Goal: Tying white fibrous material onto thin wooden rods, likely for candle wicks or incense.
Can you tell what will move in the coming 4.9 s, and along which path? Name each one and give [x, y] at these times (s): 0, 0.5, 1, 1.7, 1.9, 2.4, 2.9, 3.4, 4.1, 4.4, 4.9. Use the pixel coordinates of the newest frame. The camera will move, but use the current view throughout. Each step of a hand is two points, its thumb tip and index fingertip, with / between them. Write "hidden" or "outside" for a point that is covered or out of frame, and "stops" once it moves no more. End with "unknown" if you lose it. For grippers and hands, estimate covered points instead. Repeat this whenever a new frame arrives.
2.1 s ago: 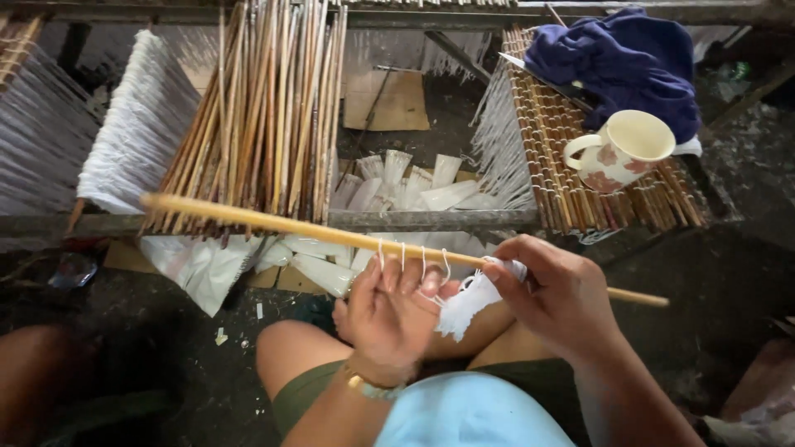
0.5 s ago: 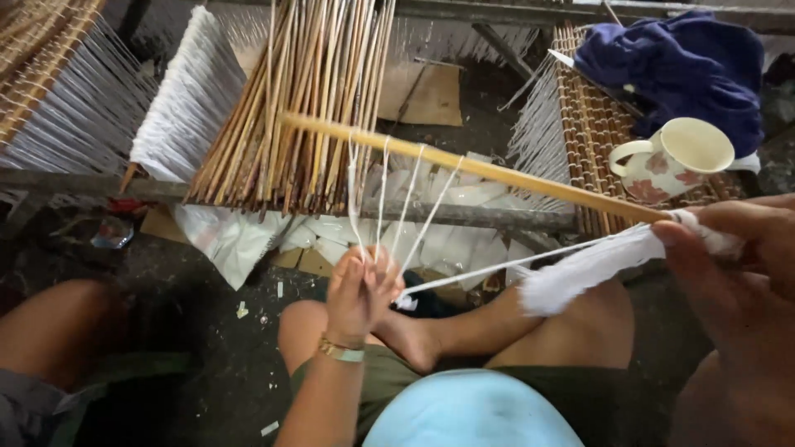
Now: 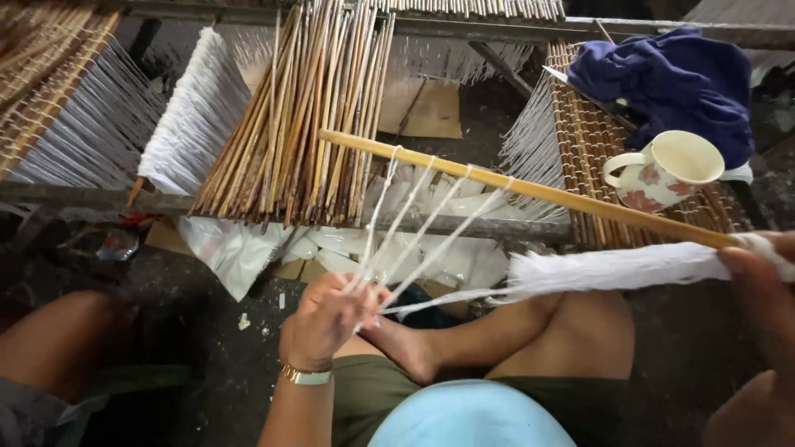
yellow wooden rod: [590, 206] [578, 200] [584, 161] [558, 258] [521, 259] [540, 262] [526, 253] [559, 206] [429, 255] [425, 254] [406, 251]
bundle of white strings: [646, 266] [627, 267] [650, 264] [570, 306] [547, 299] [535, 281] [518, 292] [612, 288] [519, 303] [519, 307] [522, 301]
left hand: [348, 291]/[352, 307] [436, 326]/[437, 329] [451, 411]/[469, 341] [374, 240]/[400, 259] [441, 259]/[453, 273] [342, 237]/[355, 228] [337, 239]/[347, 232] [364, 284]/[373, 296] [464, 282]/[464, 251] [437, 285]/[453, 289] [494, 288]/[494, 293]
right hand: [733, 247]/[744, 239] [697, 234]/[726, 237] [729, 220]/[747, 219] [609, 272]/[625, 272] [578, 276]/[588, 282] [562, 272]/[578, 272] [559, 263]/[574, 263] [652, 237]/[674, 234] [556, 285]/[553, 277] [542, 283]/[559, 286] [538, 283]/[553, 286]

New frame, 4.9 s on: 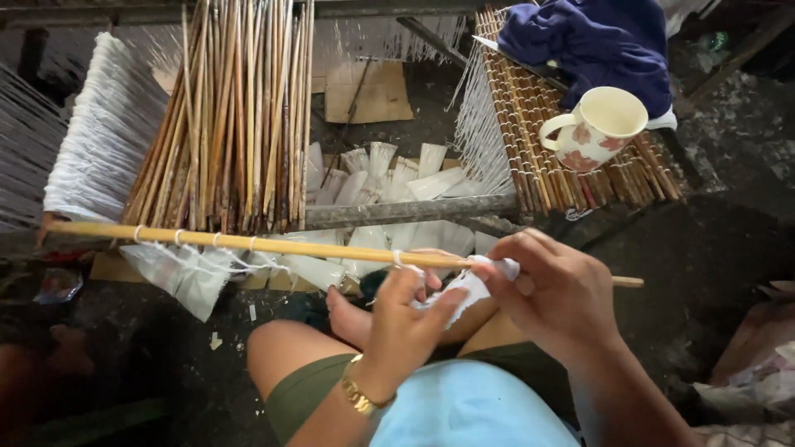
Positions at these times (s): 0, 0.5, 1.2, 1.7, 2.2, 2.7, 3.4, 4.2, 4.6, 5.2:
yellow wooden rod: [345, 252] [349, 246] [365, 252] [321, 235] [429, 223] [420, 223] [252, 264] [222, 241] [212, 242] [201, 234]
bundle of white strings: [470, 286] [468, 288] [468, 289] [465, 281] [492, 259] [501, 270] [474, 305] [468, 291] [469, 285] [453, 290]
left hand: [442, 276]/[444, 280] [425, 268]/[437, 269] [379, 271]/[383, 264] [360, 256]/[378, 281] [315, 243]/[332, 254] [417, 285]/[427, 280] [448, 290]/[462, 290] [464, 299]/[449, 293] [433, 277]/[438, 288] [418, 272]/[429, 269]
right hand: [481, 266]/[498, 265] [486, 261]/[501, 261] [496, 258]/[507, 258] [484, 259]/[492, 256] [521, 243]/[526, 237] [532, 241]/[528, 232] [487, 278]/[489, 271] [489, 267]/[476, 262] [478, 268]/[473, 256] [482, 264]/[466, 253]

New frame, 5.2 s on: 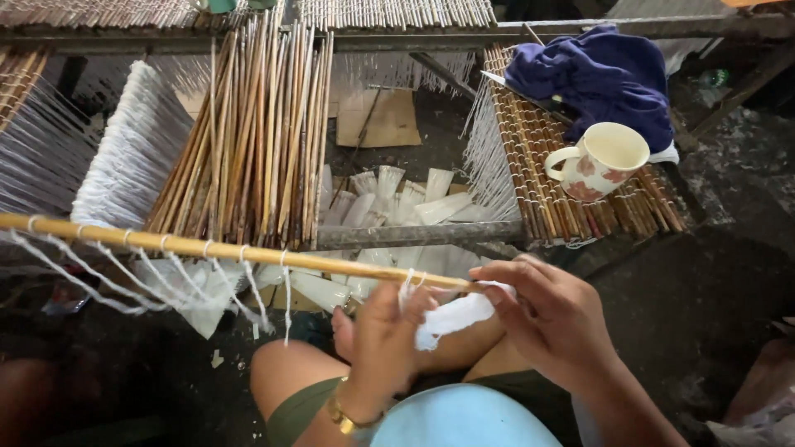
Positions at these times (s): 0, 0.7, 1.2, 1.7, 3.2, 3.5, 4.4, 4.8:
yellow wooden rod: [224, 251] [222, 246] [197, 238] [283, 229] [216, 276] [216, 272] [209, 273] [228, 307]
bundle of white strings: [462, 313] [464, 310] [445, 315] [450, 298] [458, 319] [455, 320] [434, 330] [491, 319]
left hand: [427, 294]/[438, 291] [399, 288]/[410, 288] [358, 283]/[377, 307] [343, 280]/[364, 297] [434, 311]/[442, 308] [466, 333]/[449, 313] [412, 310]/[419, 296] [357, 313]/[372, 299]
right hand: [491, 287]/[475, 276] [494, 287]/[486, 278] [475, 287]/[468, 277] [507, 269]/[500, 262] [477, 301]/[465, 291] [480, 300]/[463, 289] [472, 303]/[447, 283] [565, 329]/[548, 312]

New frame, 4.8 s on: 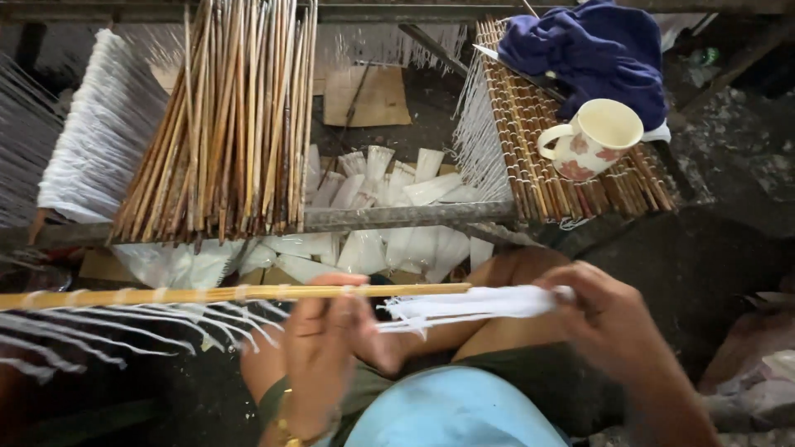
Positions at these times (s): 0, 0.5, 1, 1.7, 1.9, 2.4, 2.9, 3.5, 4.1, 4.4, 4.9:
yellow wooden rod: [211, 294] [238, 305] [194, 283] [193, 247] [186, 235] outside [460, 27] [485, 99] [486, 103] [491, 100] [494, 124]
bundle of white strings: [484, 303] [504, 320] stops
left hand: [348, 299]/[363, 284] [383, 318]/[400, 307] [419, 318]/[424, 313] [397, 299]/[415, 309] [402, 298]/[420, 315] [398, 329]/[405, 342] [389, 326]/[395, 330] [386, 324]/[394, 327] [385, 327]/[392, 329] [385, 327]/[391, 330] [377, 326]/[385, 327]
right hand: [557, 312]/[541, 295] [582, 288]/[570, 261] [460, 300]/[448, 291] [487, 291]/[480, 280] [499, 274]/[469, 257] [636, 46]/[618, 12] [531, 171]/[515, 137] [502, 209]/[497, 173] [498, 203]/[489, 176] [513, 195]/[497, 172] [566, 276]/[559, 271]

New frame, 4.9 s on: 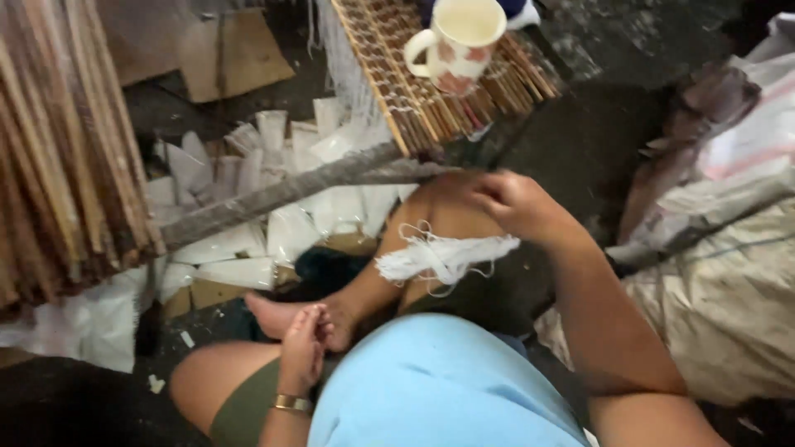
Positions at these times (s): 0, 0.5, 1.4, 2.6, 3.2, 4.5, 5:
bundle of white strings: [445, 257] [424, 262] [241, 342] [140, 315] [220, 286] [335, 269] [337, 273]
pale wooden rod: hidden hidden [97, 34] [354, 232] [313, 246] [217, 292] [201, 299]
left hand: [315, 310]/[324, 307] [357, 318]/[340, 298] [224, 326]/[229, 311] [80, 318]/[69, 301] [145, 298]/[213, 273] [293, 290]/[302, 275] [243, 298]/[262, 277]
right hand: [473, 200]/[467, 196] [461, 249]/[439, 241] [210, 157]/[201, 136] [495, 220]/[490, 217] [460, 230]/[453, 229] [349, 250]/[325, 245] [337, 263]/[343, 259]

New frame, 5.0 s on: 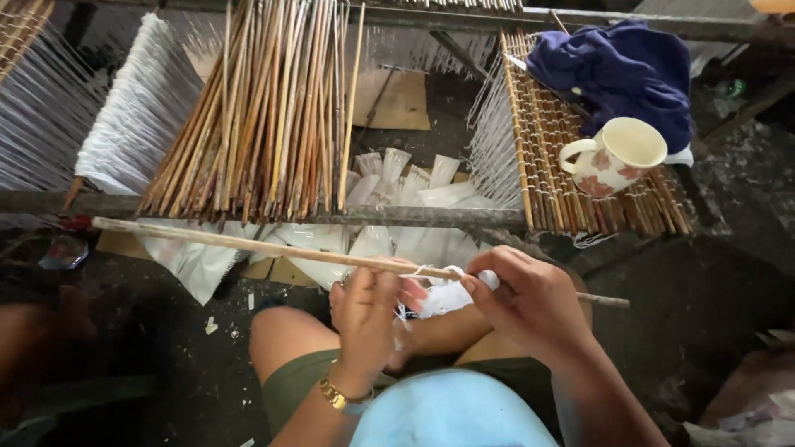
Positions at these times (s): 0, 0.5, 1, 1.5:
bundle of white strings: [452, 293] [471, 287] [450, 292] [450, 307]
pale wooden rod: [360, 262] [343, 249] [367, 252] [368, 265]
left hand: [392, 274]/[407, 267] [462, 309]/[460, 299] [429, 294]/[426, 287] [429, 287]/[429, 265]
right hand: [469, 282]/[473, 282] [452, 300]/[467, 283] [470, 279]/[470, 278] [462, 284]/[467, 285]

